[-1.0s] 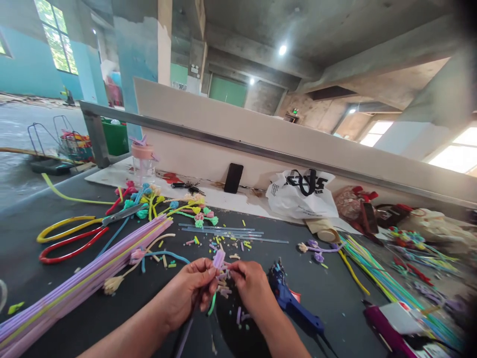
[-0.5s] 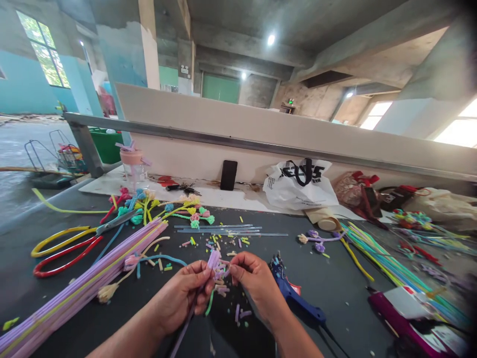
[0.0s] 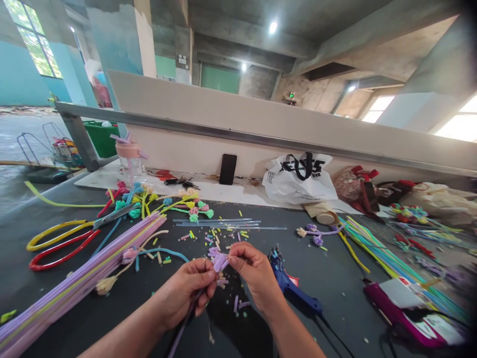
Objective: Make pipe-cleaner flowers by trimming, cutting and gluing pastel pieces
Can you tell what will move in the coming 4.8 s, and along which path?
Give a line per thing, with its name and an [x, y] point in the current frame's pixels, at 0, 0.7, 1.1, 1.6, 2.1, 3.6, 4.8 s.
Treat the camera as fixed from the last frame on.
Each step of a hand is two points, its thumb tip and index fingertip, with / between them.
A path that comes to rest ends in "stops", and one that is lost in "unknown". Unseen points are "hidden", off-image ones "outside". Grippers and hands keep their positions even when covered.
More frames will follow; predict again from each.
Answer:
purple pipe-cleaner flower with stem: [220, 262] [219, 265] [219, 267] [219, 264] [219, 265] [202, 241] [209, 250]
left hand: [217, 270]/[212, 277] [218, 273]/[214, 278] [217, 277]/[214, 279] [215, 275]/[210, 276] [216, 275]/[212, 277] [202, 252]/[203, 257] [205, 261]/[203, 266]
right hand: [228, 257]/[231, 262] [225, 260]/[230, 265] [225, 261]/[230, 265] [236, 249]/[228, 255] [225, 259]/[219, 254] [235, 256]/[230, 258] [284, 268]/[278, 269]

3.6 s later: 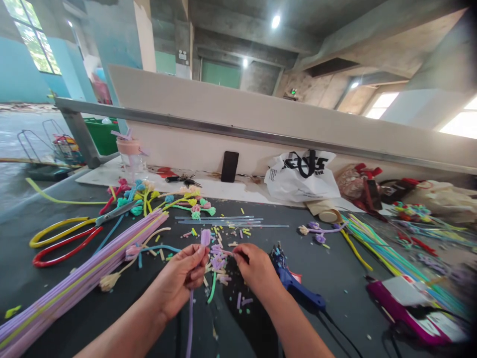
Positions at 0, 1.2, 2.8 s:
purple pipe-cleaner flower with stem: [205, 239] [212, 248] [213, 254]
left hand: [205, 249]/[206, 255] [209, 258]/[207, 264] [213, 260]/[204, 273]
right hand: [238, 254]/[233, 256] [289, 266]/[281, 266] unknown

